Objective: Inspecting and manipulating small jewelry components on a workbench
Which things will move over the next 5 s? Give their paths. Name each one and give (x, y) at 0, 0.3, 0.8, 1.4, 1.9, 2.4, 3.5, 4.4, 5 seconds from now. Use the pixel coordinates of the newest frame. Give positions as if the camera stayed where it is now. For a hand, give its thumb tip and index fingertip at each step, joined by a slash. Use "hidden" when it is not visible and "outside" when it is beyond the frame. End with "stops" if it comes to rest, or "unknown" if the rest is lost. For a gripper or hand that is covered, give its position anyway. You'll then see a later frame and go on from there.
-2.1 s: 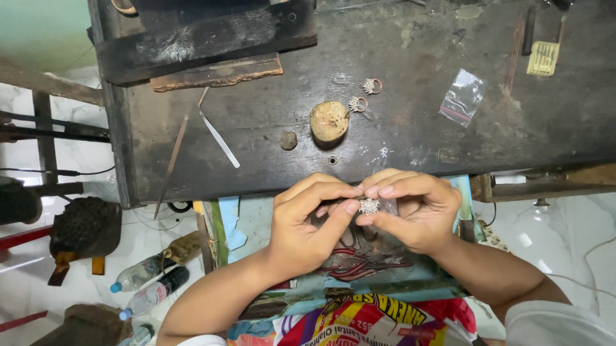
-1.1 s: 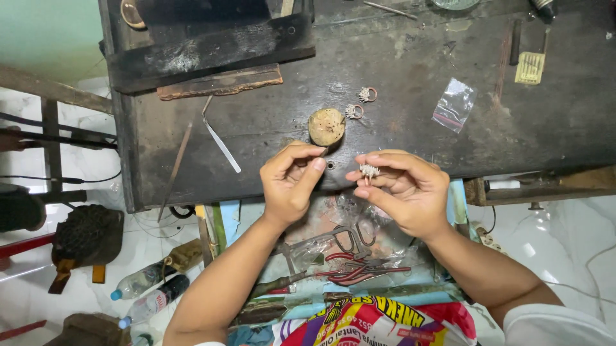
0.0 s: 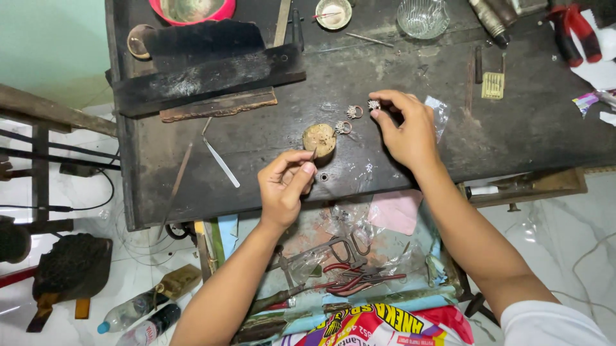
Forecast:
ring with silver cluster setting: (354, 111) (354, 111) (357, 113) (397, 142) (398, 138) stops
small thin metal pick: (314, 154) (315, 153) (332, 166) hidden hidden hidden hidden hidden hidden
left hand: (309, 165)/(312, 156) (309, 164)/(312, 154) (328, 173)/(333, 165) (315, 174)/(323, 170) (271, 177)/(282, 168) (268, 184)/(286, 165) (350, 185)/(356, 179) (329, 195)/(339, 184) (330, 198)/(341, 189)
right hand: (375, 112)/(370, 98) (369, 109)/(363, 96) (354, 123)/(355, 108) (391, 151)/(401, 134) (391, 147)/(403, 133) (391, 147)/(403, 131) (391, 142)/(399, 124) stops

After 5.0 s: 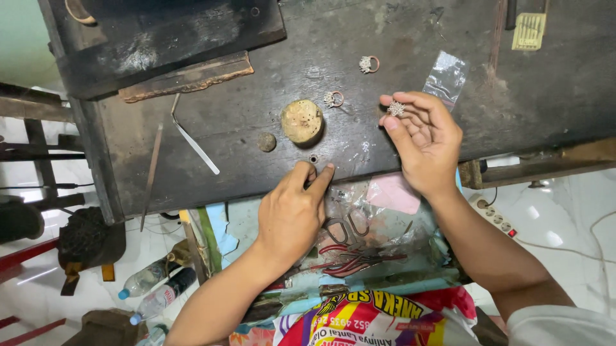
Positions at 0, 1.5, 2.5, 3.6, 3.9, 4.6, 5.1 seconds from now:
ring with silver cluster setting: (396, 110) (404, 108) (341, 165) (339, 178) (338, 177) (332, 176) (330, 175)
left hand: (319, 185)/(331, 173) (322, 185)/(335, 172) (298, 192)/(302, 171) (301, 200)/(315, 184) (301, 199)/(315, 184) (298, 199)/(311, 182) (295, 199)/(310, 182)
right hand: (388, 118)/(399, 95) (395, 116)/(407, 92) (335, 179)/(344, 150) (335, 189)/(348, 172) (334, 187)/(345, 171) (331, 187)/(343, 173) (329, 184)/(340, 173)

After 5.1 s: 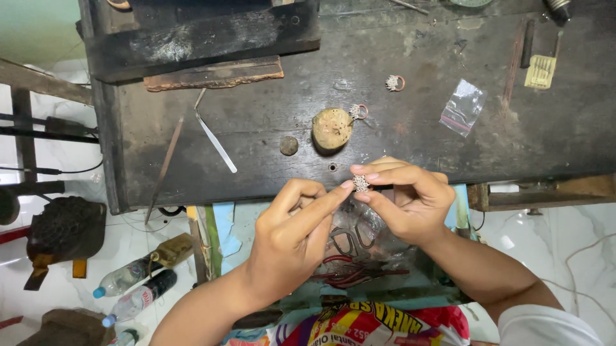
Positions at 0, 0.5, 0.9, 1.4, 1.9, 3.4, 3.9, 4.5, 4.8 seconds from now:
ring with silver cluster setting: (360, 183) (360, 184) (360, 184) (358, 185) (358, 190) (366, 190) (367, 189) (372, 208) (373, 207)
left hand: (326, 202)/(348, 187) (324, 203)/(348, 187) (329, 202)/(347, 186) (326, 203)/(347, 188) (314, 208)/(346, 192) (329, 206)/(352, 190) (326, 207)/(352, 190) (339, 223)/(355, 211) (345, 225)/(355, 209)
right hand: (357, 192)/(371, 181) (355, 194)/(371, 182) (354, 194)/(370, 183) (353, 194)/(368, 183) (354, 199)/(369, 185) (362, 197)/(376, 189) (365, 196)/(379, 187) (375, 220)/(385, 199) (378, 218)/(386, 198)

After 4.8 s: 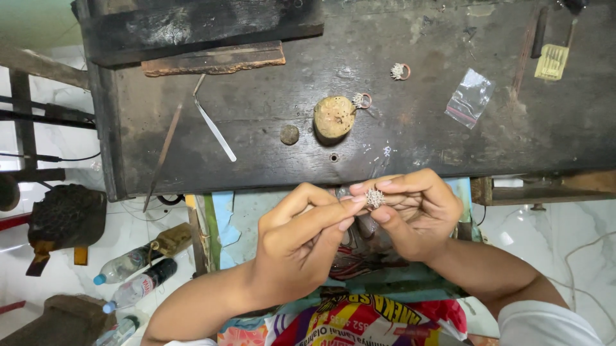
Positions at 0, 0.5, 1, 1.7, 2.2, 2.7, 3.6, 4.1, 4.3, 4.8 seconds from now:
ring with silver cluster setting: (374, 198) (377, 199) (376, 198) (369, 200) (368, 202) (365, 204) (357, 203) (370, 196) (375, 192) (384, 187)
left hand: (345, 216)/(356, 198) (345, 214)/(360, 195) (344, 202)/(360, 197) (332, 213)/(354, 200) (330, 211)/(352, 200) (333, 209)/(350, 203) (333, 203)/(342, 203) (323, 189)/(334, 179) (291, 150)/(305, 143) (274, 152)/(286, 143)
right hand: (380, 209)/(388, 189) (377, 211)/(389, 191) (373, 210)/(388, 194) (370, 210)/(380, 198) (370, 210)/(379, 199) (368, 210)/(375, 203) (360, 209)/(364, 202) (369, 205)/(375, 191) (375, 205)/(381, 186) (387, 198)/(391, 179)

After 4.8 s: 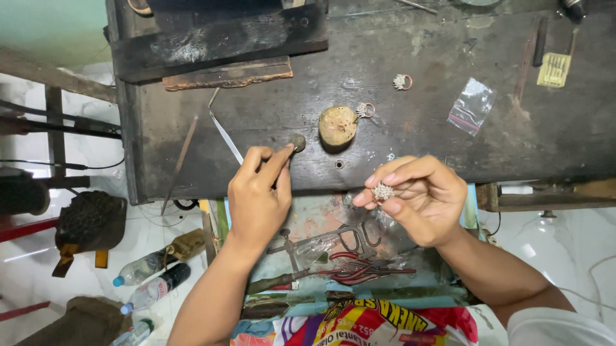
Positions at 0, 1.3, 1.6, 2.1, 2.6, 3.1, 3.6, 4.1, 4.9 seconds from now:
ring with silver cluster setting: (383, 192) (421, 132) (423, 128) (428, 125) (425, 125) (416, 129) (410, 139) (407, 141) (378, 164)
small thin metal pick: hidden hidden (363, 160) (366, 157) (364, 156) hidden hidden hidden (353, 189)
left hand: (281, 160)/(292, 151) (314, 170)/(327, 161) (346, 171)/(357, 162) (349, 170)/(361, 159) (349, 170)/(357, 161) (340, 171)/(352, 163) (343, 170)/(353, 163) (345, 174)/(353, 161) (336, 198)/(349, 191)
right hand: (386, 203)/(390, 185) (418, 137)/(434, 128) (420, 134)/(435, 124) (423, 130)/(438, 120) (423, 131)/(436, 121) (414, 138)/(430, 126) (408, 149)/(423, 132) (406, 152)/(419, 134) (373, 175)/(382, 155)

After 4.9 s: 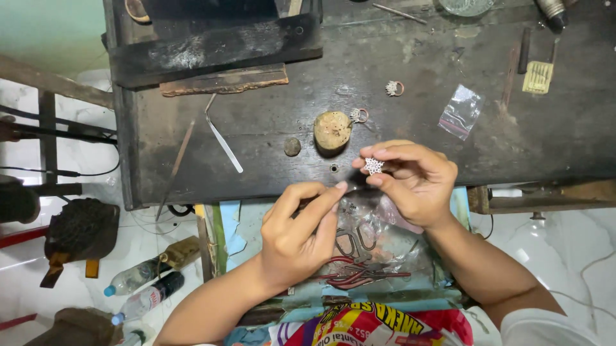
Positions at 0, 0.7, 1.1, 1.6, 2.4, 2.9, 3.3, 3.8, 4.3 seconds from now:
ring with silver cluster setting: (372, 166) (361, 191) (362, 192) (361, 192) (357, 191) (355, 194) (355, 196) (361, 194) (365, 203)
left hand: (332, 199)/(345, 191) (322, 204)/(341, 190) (325, 204)/(342, 191) (325, 203)/(342, 190) (324, 203)/(340, 189) (311, 206)/(337, 190) (319, 213)/(341, 192) (329, 206)/(349, 195) (337, 212)/(355, 203)
right hand: (368, 176)/(377, 157) (362, 199)/(365, 182) (361, 200)/(366, 183) (361, 198)/(364, 183) (358, 198)/(361, 183) (356, 200)/(359, 185) (357, 199)/(360, 188) (365, 198)/(362, 183) (366, 203)/(373, 199)

